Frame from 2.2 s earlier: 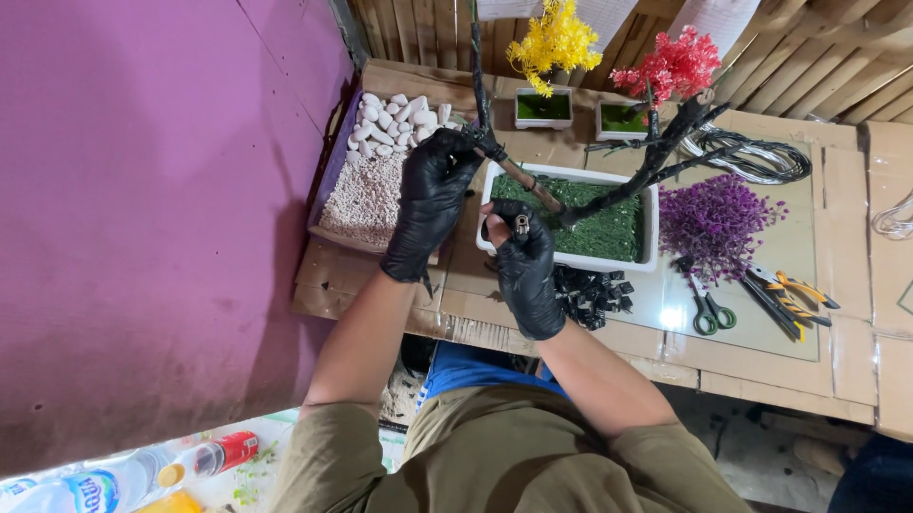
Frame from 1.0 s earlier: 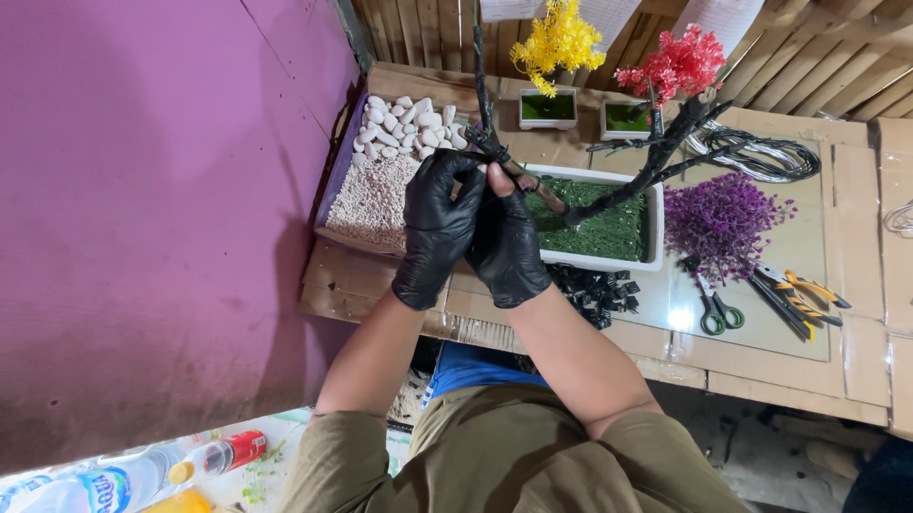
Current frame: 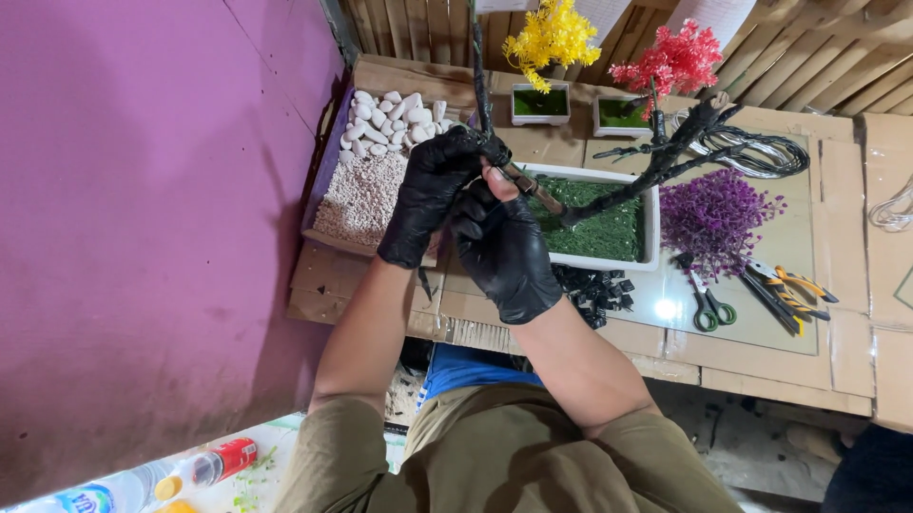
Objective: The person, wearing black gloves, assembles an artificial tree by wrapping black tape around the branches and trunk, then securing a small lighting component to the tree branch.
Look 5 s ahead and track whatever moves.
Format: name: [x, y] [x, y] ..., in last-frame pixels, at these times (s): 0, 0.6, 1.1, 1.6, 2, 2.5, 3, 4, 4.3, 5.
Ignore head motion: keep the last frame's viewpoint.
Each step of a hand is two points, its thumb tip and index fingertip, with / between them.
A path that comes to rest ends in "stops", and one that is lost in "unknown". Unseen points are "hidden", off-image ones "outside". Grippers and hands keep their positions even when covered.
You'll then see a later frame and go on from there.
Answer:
blue lighter: hidden [496, 221] [512, 205] [521, 195] [517, 191] [512, 187] [526, 214] [529, 225] [519, 227] [478, 177]
left hand: [498, 160]/[497, 147] [513, 159]/[501, 140] [513, 158]/[506, 144] [516, 158]/[508, 145] [509, 157]/[499, 145] [510, 159]/[501, 147] [510, 153]/[503, 145] [474, 157]/[485, 147] [451, 195]/[464, 184] [464, 282]/[461, 268]
right hand: [489, 172]/[488, 177] [475, 221]/[473, 210] [494, 199]/[491, 209] [500, 188]/[514, 188] [496, 192]/[521, 184] [490, 189]/[516, 183] [506, 216]/[529, 207] [511, 224]/[522, 223] [498, 227]/[511, 227] [468, 165]/[457, 184]

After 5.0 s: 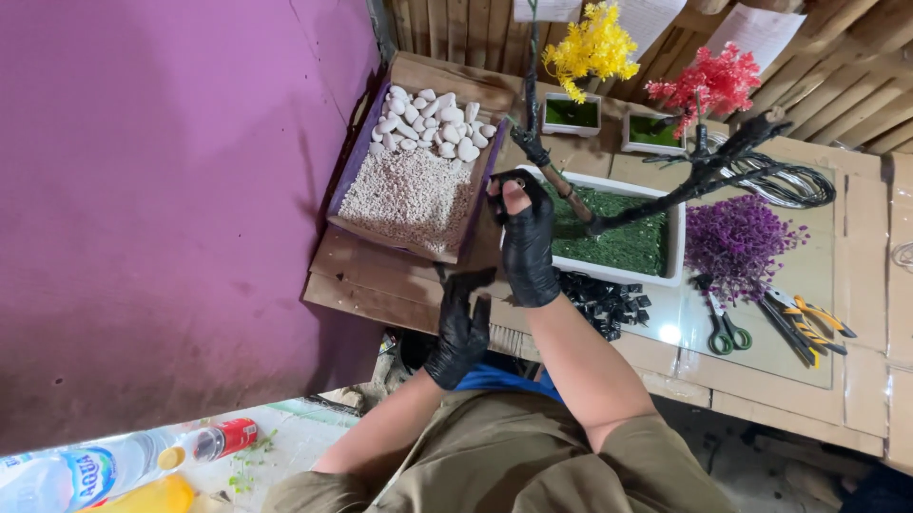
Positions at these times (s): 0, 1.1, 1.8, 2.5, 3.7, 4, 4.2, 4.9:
blue lighter: [518, 184] [528, 172] [499, 230] [487, 216] [677, 303] [676, 319] [674, 316] [669, 308]
left hand: [489, 287]/[487, 273] [503, 315]/[502, 299] [502, 318]/[497, 301] [499, 309]/[499, 299] [484, 193]/[492, 168] [507, 131]/[516, 116] [503, 130]/[513, 115] [517, 112]/[509, 102]
right hand: [509, 171]/[495, 188] [516, 167]/[505, 179] [467, 223]/[473, 214] [497, 221]/[507, 180] [663, 300]/[666, 296] [665, 307]/[666, 307] [659, 306]/[663, 306] [654, 301]/[656, 297]

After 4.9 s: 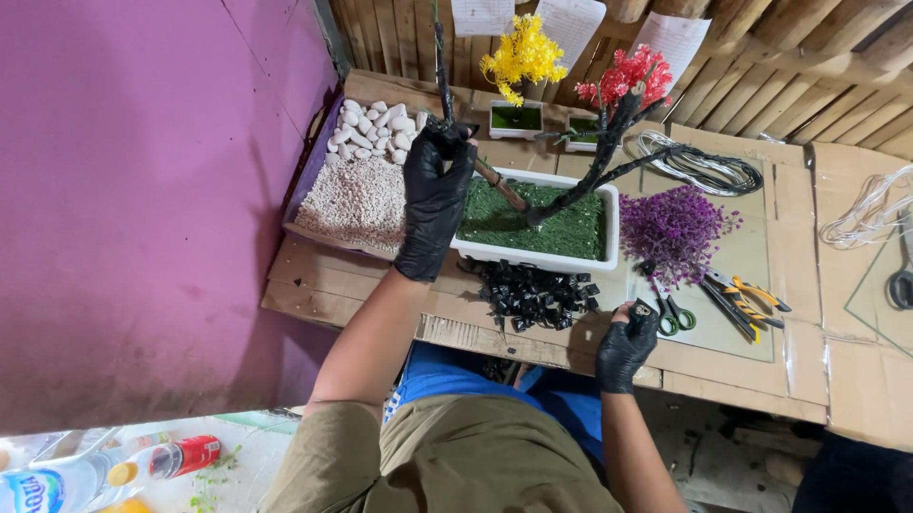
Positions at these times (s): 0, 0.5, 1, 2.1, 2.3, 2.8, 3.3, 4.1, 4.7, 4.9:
left hand: [478, 135]/[470, 126] [454, 127]/[461, 125] [463, 134]/[457, 121] [464, 152]/[461, 134] [466, 146]/[463, 128] [469, 153]/[477, 137] [451, 158]/[464, 135] [467, 303]/[466, 289] [479, 301]/[467, 273] [483, 305]/[464, 269]
right hand: [626, 306]/[627, 303] [626, 302]/[627, 298] [626, 304]/[628, 299] [626, 305]/[627, 299] [626, 306]/[628, 299] [623, 309]/[625, 301] [623, 312]/[625, 303] [613, 311]/[616, 302] stops

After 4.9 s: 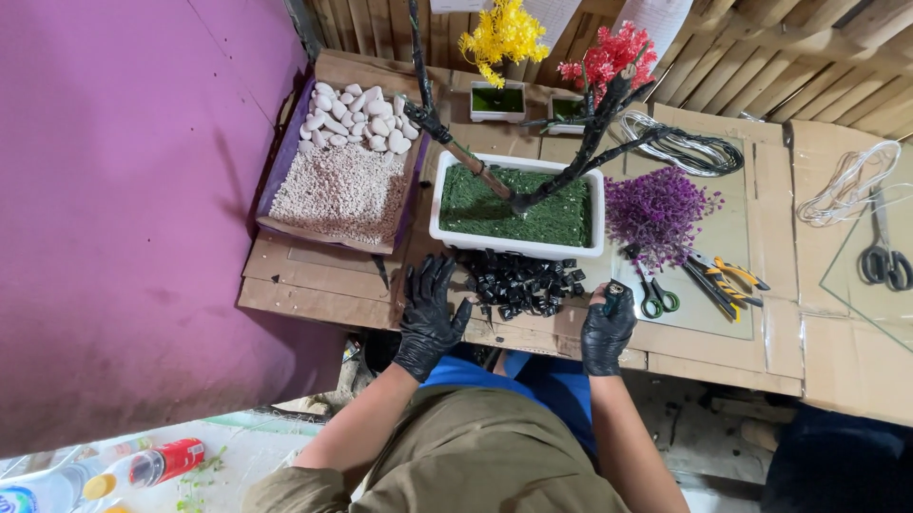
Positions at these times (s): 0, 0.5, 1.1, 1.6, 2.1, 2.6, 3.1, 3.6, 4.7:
right hand: [598, 293]/[599, 288] [598, 295]/[598, 286] [598, 295]/[598, 287] [601, 296]/[608, 284] [604, 292]/[630, 279] [605, 289]/[620, 275] [599, 282]/[610, 269] [603, 294]/[613, 271] [600, 306]/[617, 279]

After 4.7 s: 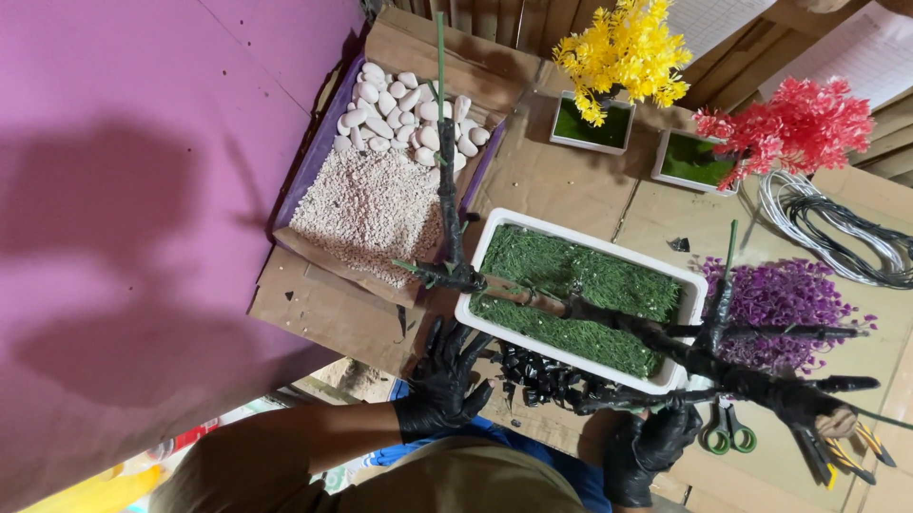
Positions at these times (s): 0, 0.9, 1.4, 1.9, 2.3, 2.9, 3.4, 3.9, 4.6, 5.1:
blue lighter: hidden hidden [660, 405] [662, 424] [664, 412] [655, 417] [660, 435] [666, 458] stops
black tape strip: hidden hidden hidden hidden hidden hidden hidden hidden [573, 388] [548, 407]
left hand: [490, 384]/[483, 334] [500, 385]/[493, 336] [501, 376]/[496, 326] [503, 374]/[498, 327] [499, 354]/[485, 314] [498, 358]/[486, 319] [497, 357]/[486, 322] [487, 387]/[497, 366] [560, 364]/[566, 351] [531, 419]/[535, 376]
right hand: [647, 417]/[680, 395] [660, 404]/[688, 390] [651, 393]/[670, 381] [657, 401]/[675, 384] [653, 376]/[669, 369] [648, 374]/[668, 371] [606, 375]/[613, 372] [567, 343]/[571, 347] [604, 394]/[599, 379] [549, 401]/[548, 391]

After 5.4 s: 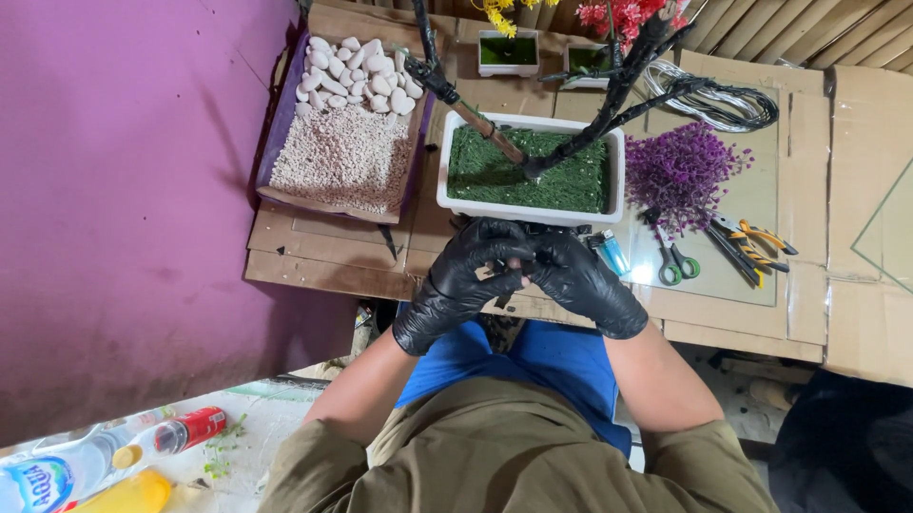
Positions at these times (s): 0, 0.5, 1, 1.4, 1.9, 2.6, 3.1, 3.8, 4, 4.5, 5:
black tape strip: [522, 261] [504, 249] [494, 231] [484, 195] [467, 136] [468, 110] [475, 100] [475, 86] [476, 87] [466, 86] [458, 89]
left hand: [529, 271]/[536, 241] [494, 230]/[498, 226] [474, 216]/[467, 211] [451, 193]/[444, 187] [433, 137]/[425, 127] [434, 100]/[429, 95] [440, 98]/[433, 92] [445, 91]/[435, 80] [450, 94]/[439, 85] [447, 103]/[435, 65] [454, 88]/[451, 75]
right hand: [504, 255]/[498, 259] [499, 261]/[489, 266] [511, 247]/[507, 244] [503, 190]/[502, 189] [497, 133]/[497, 138] [501, 114]/[505, 116] [505, 91]/[507, 92] [503, 51]/[501, 58] [496, 52]/[496, 56] [474, 45]/[467, 52] [431, 69]/[430, 68]

